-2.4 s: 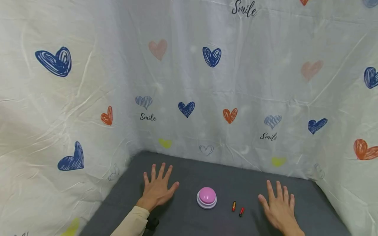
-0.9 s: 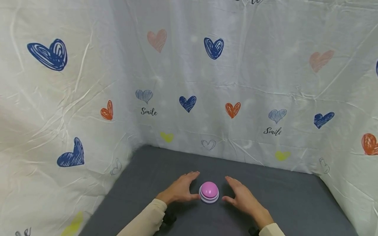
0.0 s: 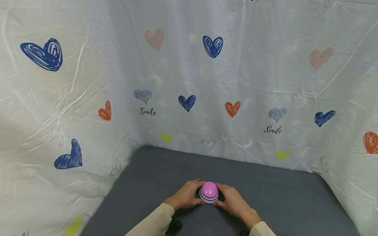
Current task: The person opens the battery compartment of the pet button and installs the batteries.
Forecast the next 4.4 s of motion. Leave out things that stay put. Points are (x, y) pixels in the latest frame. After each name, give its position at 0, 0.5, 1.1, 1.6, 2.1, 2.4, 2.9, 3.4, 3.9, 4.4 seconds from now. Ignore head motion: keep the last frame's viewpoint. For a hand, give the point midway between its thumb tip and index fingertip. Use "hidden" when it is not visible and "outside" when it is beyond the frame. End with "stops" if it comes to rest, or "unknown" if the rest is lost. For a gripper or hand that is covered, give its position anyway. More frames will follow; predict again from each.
pink and white pet button: (209, 192) (209, 188) (212, 169) (212, 163) (210, 166) (209, 174) (209, 185) (209, 195) stops
white battery cover: hidden hidden hidden hidden hidden (210, 169) (209, 179) (210, 189) stops
left hand: (194, 190) (195, 185) (194, 167) (193, 162) (193, 162) (192, 167) (192, 177) (192, 189) stops
right hand: (202, 191) (202, 186) (207, 169) (209, 164) (208, 165) (206, 171) (206, 181) (206, 193) stops

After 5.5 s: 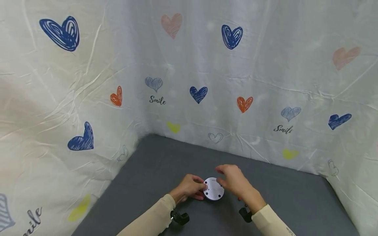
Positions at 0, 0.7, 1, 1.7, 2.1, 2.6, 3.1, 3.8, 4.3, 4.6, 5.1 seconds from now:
white battery cover: (214, 184) (214, 183) (213, 184) (214, 183) (214, 183) (214, 184) (214, 183) (224, 174) (244, 181) (254, 193) (260, 204)
right hand: (205, 173) (201, 181) (201, 181) (201, 181) (202, 182) (201, 182) (201, 180) (211, 170) (230, 176) (239, 187) (244, 197)

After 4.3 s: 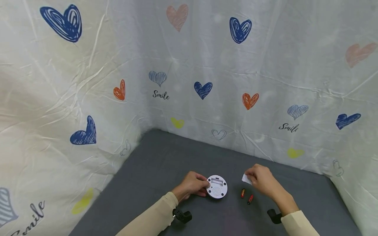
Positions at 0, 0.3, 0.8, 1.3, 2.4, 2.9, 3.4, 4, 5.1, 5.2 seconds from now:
red and black battery: (243, 193) (243, 193) (243, 193) (243, 193) (242, 193) (239, 192) (236, 179) (226, 177) (216, 180) (216, 180)
white battery cover: (247, 179) (257, 191) (263, 203) stops
right hand: (233, 174) (242, 185) (246, 195) (243, 193) (228, 191) (224, 190) (223, 178) (213, 176) (205, 179) (204, 179)

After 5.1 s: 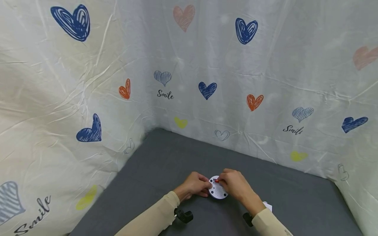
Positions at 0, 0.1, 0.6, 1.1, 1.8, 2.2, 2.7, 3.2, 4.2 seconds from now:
right hand: (207, 179) (207, 179) (206, 179) (203, 179) (216, 174) (230, 172) (237, 184) (239, 199) (232, 192)

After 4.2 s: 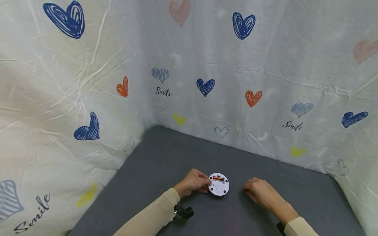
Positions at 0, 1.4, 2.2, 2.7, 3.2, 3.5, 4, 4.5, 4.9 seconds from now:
right hand: (232, 189) (205, 175) (203, 179) (202, 179) (208, 173) (211, 172) (209, 179) stops

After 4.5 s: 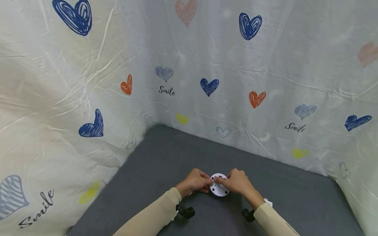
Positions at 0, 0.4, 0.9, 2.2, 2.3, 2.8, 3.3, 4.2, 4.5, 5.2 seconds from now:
white battery cover: (269, 203) (269, 203) (269, 203) (269, 203) (265, 200) (265, 200) (261, 191) (235, 171) (224, 175) (218, 177)
right hand: (209, 181) (209, 180) (214, 178) (250, 195) (249, 197) (249, 199) (246, 191) (222, 170) (211, 174) (205, 176)

